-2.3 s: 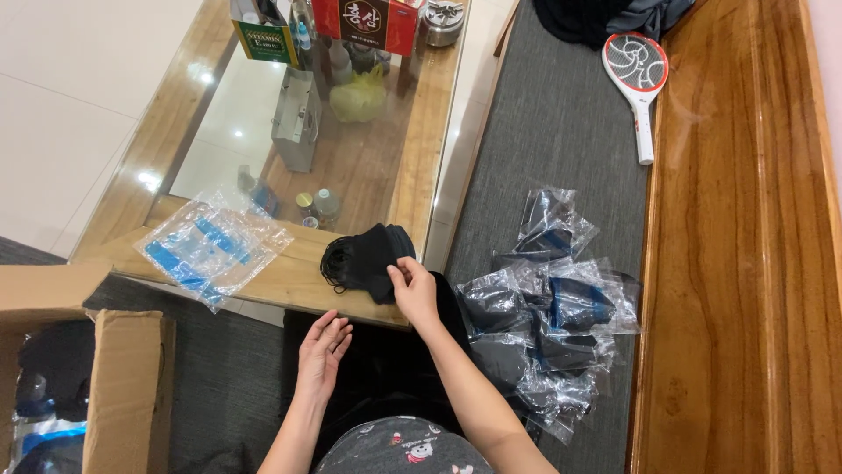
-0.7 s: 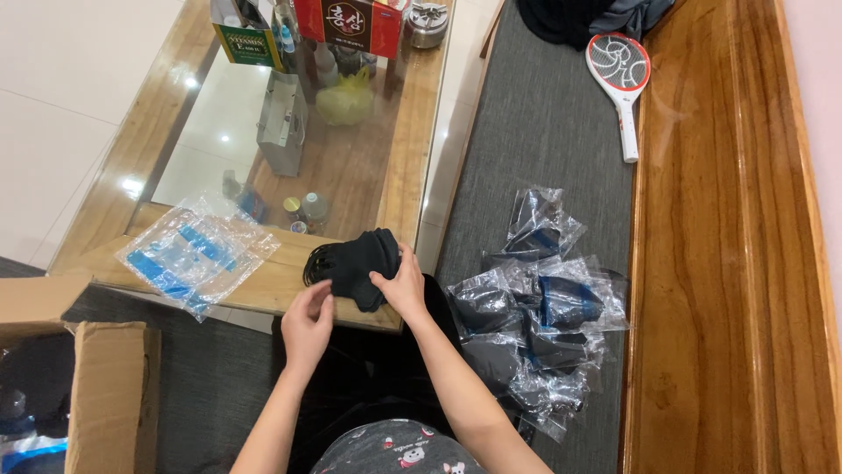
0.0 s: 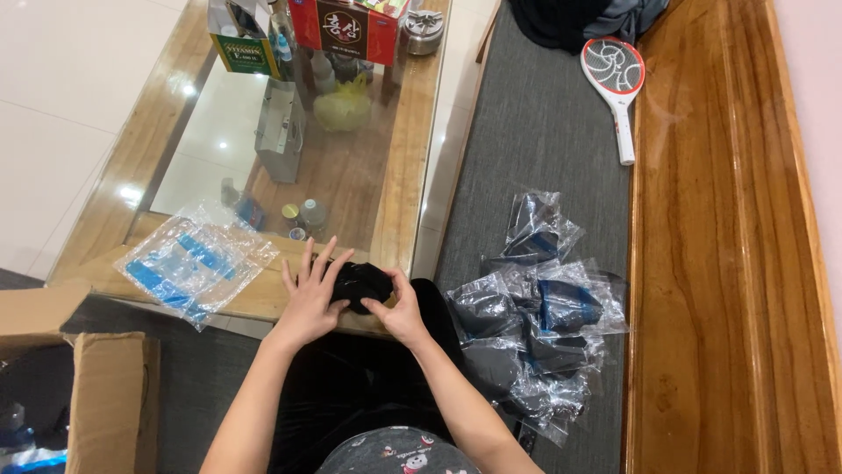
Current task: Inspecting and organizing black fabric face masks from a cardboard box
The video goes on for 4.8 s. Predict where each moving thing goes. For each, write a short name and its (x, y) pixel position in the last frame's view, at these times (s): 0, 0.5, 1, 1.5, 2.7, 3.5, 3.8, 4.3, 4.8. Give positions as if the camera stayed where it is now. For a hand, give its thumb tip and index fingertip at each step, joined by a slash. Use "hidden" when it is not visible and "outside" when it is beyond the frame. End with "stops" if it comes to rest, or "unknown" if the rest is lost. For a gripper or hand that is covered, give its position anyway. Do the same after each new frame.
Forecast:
left hand: (349, 305)/(353, 254) (350, 315)/(355, 274) (343, 322)/(357, 274) (343, 314)/(356, 273) (340, 317)/(357, 273) (341, 319)/(358, 277) (343, 318)/(360, 276) (338, 283)/(329, 270) (339, 290)/(338, 279)
right hand: (359, 301)/(373, 273) (358, 309)/(367, 275) (362, 312)/(363, 277) (362, 308)/(366, 277) (369, 312)/(369, 269) (368, 307)/(365, 278) (369, 307)/(370, 282) (354, 308)/(362, 284) (342, 310)/(367, 268)

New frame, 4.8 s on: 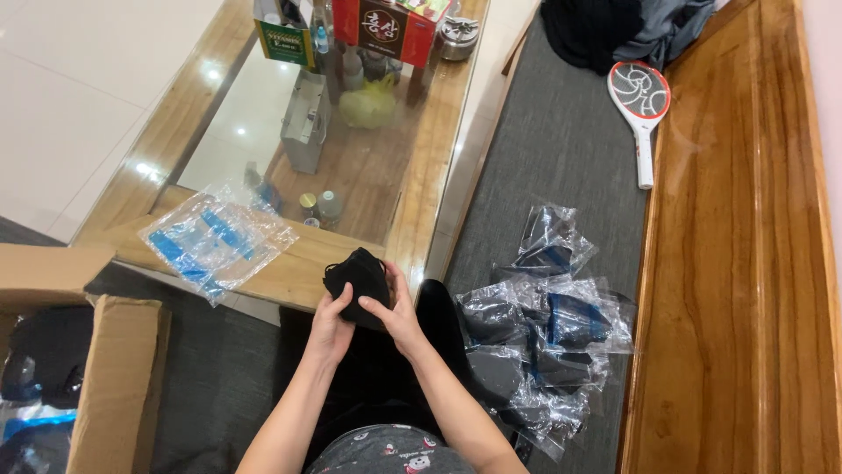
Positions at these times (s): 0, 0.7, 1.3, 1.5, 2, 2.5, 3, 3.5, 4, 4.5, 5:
stack of black face masks: (358, 284) (372, 270) (379, 272) (380, 271) (379, 272) (384, 272) (405, 268) (389, 274) (387, 277) (373, 292) (369, 275)
clear plastic bag with blue print: hidden hidden (246, 241) (253, 239) (219, 226) (227, 216) (330, 259) (330, 257) (356, 246) (339, 267) (351, 269)
pile of empty clear plastic bags: (217, 241) (217, 241) (241, 242) (247, 240) (235, 242) stops
left hand: (354, 279)/(353, 268) (346, 278)/(325, 263) (286, 280)/(278, 267) (279, 270)/(269, 264) (235, 242)/(232, 245) (252, 246)/(260, 243) (361, 284)/(350, 280) (350, 276)/(347, 275) (369, 293)/(368, 288) (352, 282)/(342, 266) (362, 285)/(365, 289)
right hand: (355, 299)/(382, 261) (377, 276)/(385, 263) (383, 275)/(389, 263) (384, 275)/(388, 262) (383, 274)/(388, 262) (390, 274)/(394, 264) (407, 273)/(418, 262) (385, 276)/(395, 270) (373, 279)/(387, 270) (373, 286)/(377, 279) (372, 292)/(386, 267)

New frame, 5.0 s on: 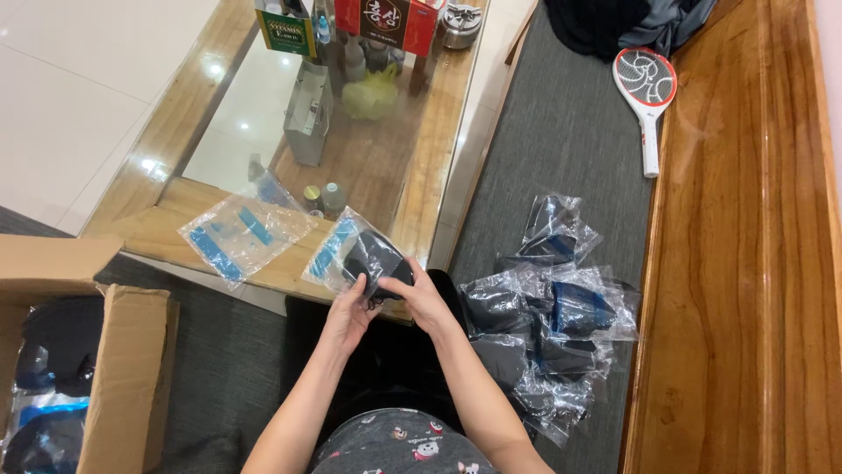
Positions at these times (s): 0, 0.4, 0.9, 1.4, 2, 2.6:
stack of black face masks: (374, 263) (365, 257) (340, 266) (356, 263) (378, 269) (381, 267)
clear plastic bag with blue print: (355, 257) (357, 257) (344, 267) (357, 265) (376, 266) (382, 266)
left hand: (366, 272)/(369, 276) (371, 275)/(377, 270) (348, 273)/(355, 271) (377, 270)/(394, 275) (379, 287)/(372, 244) (361, 259)/(358, 257)
right hand: (377, 279)/(390, 256) (375, 283)/(390, 249) (395, 272)/(409, 252) (354, 278)/(375, 251) (392, 247)/(381, 242) (373, 306)/(387, 229)

